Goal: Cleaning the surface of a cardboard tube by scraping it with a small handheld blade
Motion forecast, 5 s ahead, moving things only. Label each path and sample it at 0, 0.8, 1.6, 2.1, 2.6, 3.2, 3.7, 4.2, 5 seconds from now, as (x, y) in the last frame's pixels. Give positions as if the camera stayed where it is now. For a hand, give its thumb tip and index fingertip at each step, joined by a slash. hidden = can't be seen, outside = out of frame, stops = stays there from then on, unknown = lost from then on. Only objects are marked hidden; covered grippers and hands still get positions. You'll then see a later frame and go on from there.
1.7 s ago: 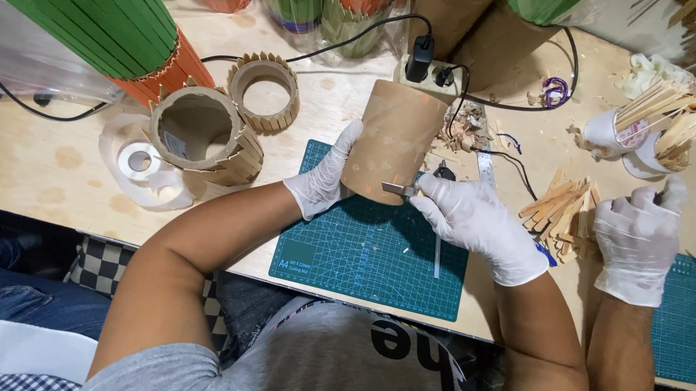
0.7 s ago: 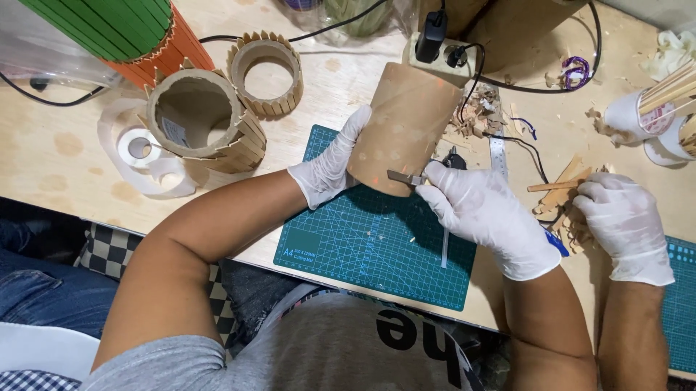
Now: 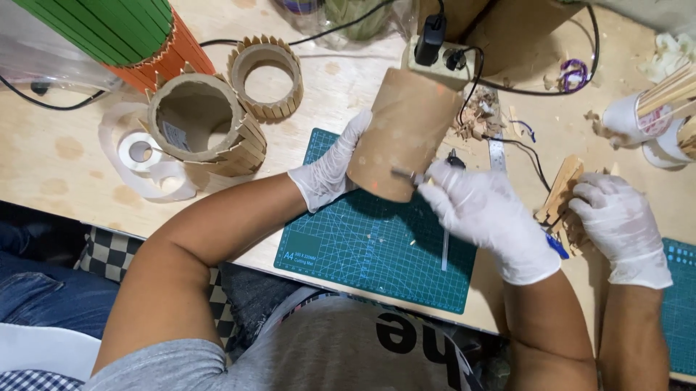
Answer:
small utility knife: (414, 177) (415, 184) (412, 182) (420, 173) (465, 152) (434, 159) (415, 183) (417, 172) (416, 169)
right hand: (420, 186)/(433, 191) (422, 187)/(435, 197) (417, 193)/(429, 198) (422, 183)/(436, 190) (462, 167)/(462, 163) (439, 164)/(437, 191) (425, 180)/(430, 202) (430, 180)/(420, 177) (418, 171)/(434, 185)

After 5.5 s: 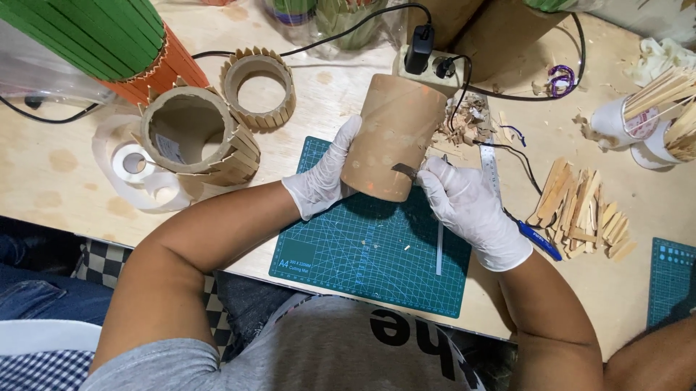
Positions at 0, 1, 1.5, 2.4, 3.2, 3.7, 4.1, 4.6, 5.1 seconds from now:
plain brown cardboard tube: (393, 138) (396, 140) (391, 134) (387, 119) (390, 133) stops
small utility knife: (412, 173) (412, 176) (414, 169) (395, 184) (411, 167) (411, 164) (399, 181) (410, 164) (398, 184)
left hand: (369, 112)/(399, 120) (370, 114)/(398, 122) (366, 109)/(399, 121) (356, 102)/(390, 112) (361, 106)/(391, 115) stops
right hand: (420, 177)/(423, 190) (415, 175)/(427, 188) (419, 171)/(429, 190) (404, 187)/(422, 203) (415, 174)/(427, 184) (413, 174)/(425, 190) (408, 182)/(417, 199) (410, 174)/(425, 201) (402, 186)/(418, 203)

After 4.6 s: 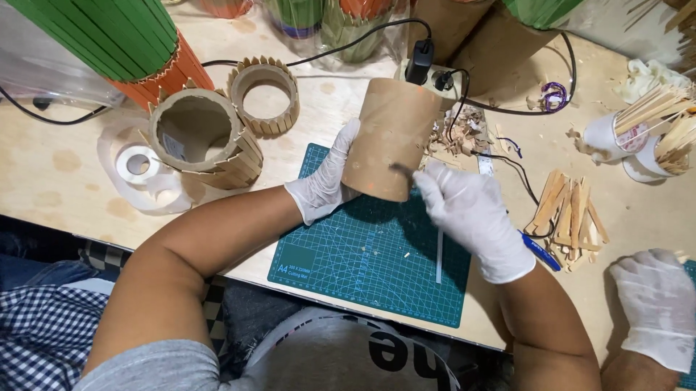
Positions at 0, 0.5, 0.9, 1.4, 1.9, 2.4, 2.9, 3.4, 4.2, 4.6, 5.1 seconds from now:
small utility knife: (409, 172) (397, 191) (400, 187) (409, 173) (397, 195) (405, 189) (410, 172) (404, 182) (391, 204) (423, 175) (410, 183)
left hand: (361, 118)/(390, 125) (363, 116)/(393, 124) (361, 117)/(391, 128) (361, 116)/(391, 124) (365, 117)/(394, 124) (364, 118)/(393, 125) (366, 119)/(393, 126) (369, 117)/(395, 124) (362, 119)/(392, 127) (375, 127)/(396, 122) (373, 123)/(395, 126)
right hand: (409, 182)/(424, 208) (401, 193)/(416, 211) (407, 194)/(417, 206) (413, 180)/(430, 203) (406, 194)/(425, 213) (413, 185)/(432, 210) (416, 176)/(432, 197) (412, 186)/(430, 200) (400, 199)/(421, 214) (428, 177)/(429, 193) (419, 183)/(424, 185)

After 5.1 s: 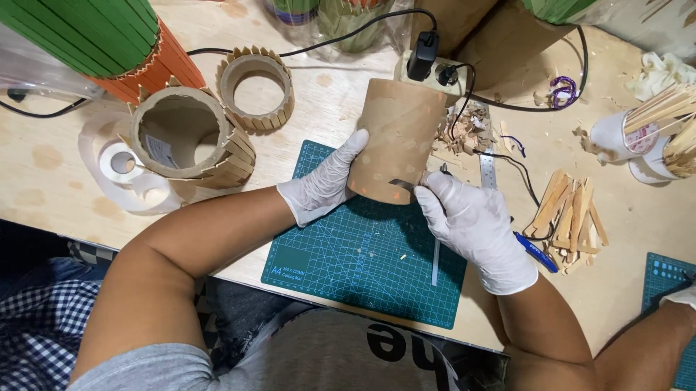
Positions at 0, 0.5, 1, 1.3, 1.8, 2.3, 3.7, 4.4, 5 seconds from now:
plain brown cardboard tube: (396, 141) (396, 142) (395, 138) (395, 138) (395, 136) (393, 133) (389, 130) stops
small utility knife: (410, 187) (405, 195) (408, 191) (409, 186) (404, 191) (405, 189) (413, 192) (418, 182) (418, 166)
left hand: (373, 123)/(397, 126) (372, 122)/(398, 126) (370, 118)/(399, 126) (368, 117)/(398, 124) (367, 116)/(395, 123) (365, 116)/(392, 120) (365, 111)/(389, 118) stops
right hand: (420, 188)/(425, 189) (412, 197)/(427, 208) (415, 191)/(427, 209) (415, 189)/(430, 209) (413, 190)/(430, 208) (412, 186)/(430, 210) (420, 191)/(423, 191) (420, 180)/(426, 184) (426, 168)/(432, 175)

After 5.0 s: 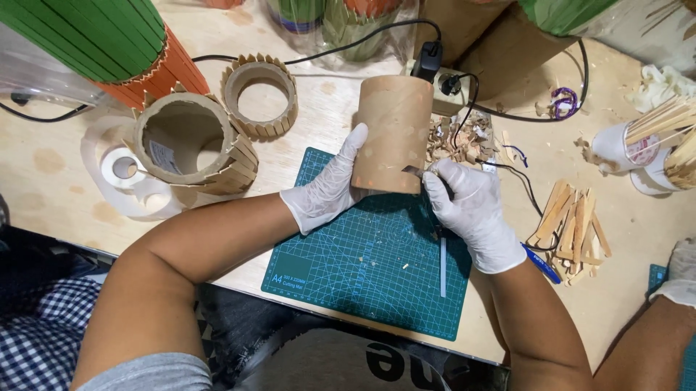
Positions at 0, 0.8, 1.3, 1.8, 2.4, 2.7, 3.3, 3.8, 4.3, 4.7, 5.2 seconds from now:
small utility knife: (420, 174) (410, 191) (403, 192) (411, 191) (415, 189) (411, 198) (403, 205) (419, 193) (420, 190) (420, 184) (420, 201)
right hand: (428, 176)/(434, 184) (418, 189)/(436, 206) (411, 194)/(432, 204) (419, 192)/(440, 203) (422, 186)/(447, 207) (418, 191)/(442, 209) (410, 200)/(434, 218) (426, 187)/(430, 195) (428, 184)/(428, 193) (427, 182)/(429, 190) (428, 198)/(433, 211)

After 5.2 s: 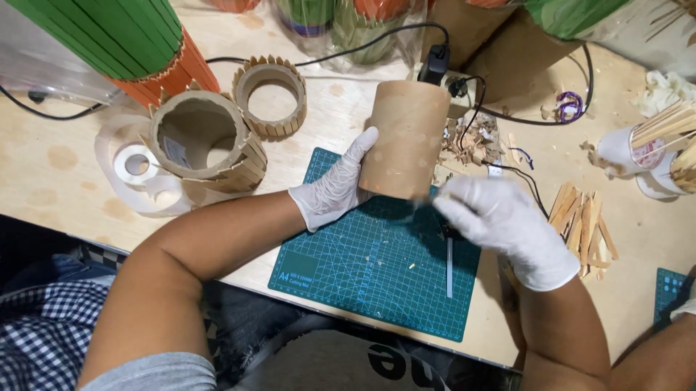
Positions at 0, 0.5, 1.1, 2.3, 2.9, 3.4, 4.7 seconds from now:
plain brown cardboard tube: (403, 139) (414, 149) (417, 156) (411, 145) (414, 152) (414, 156) (418, 162)
left hand: (381, 120)/(402, 125) (398, 144)/(401, 121) (411, 157)/(397, 119) (412, 142)/(397, 113) (415, 151)/(400, 116) (419, 157)/(401, 120) (396, 166)/(411, 127)
right hand: (435, 197)/(441, 210) (448, 199)/(441, 199) (435, 215)/(446, 224) (432, 218)/(445, 226) (434, 217)/(449, 221) (424, 214)/(440, 220) (449, 215)/(437, 189)

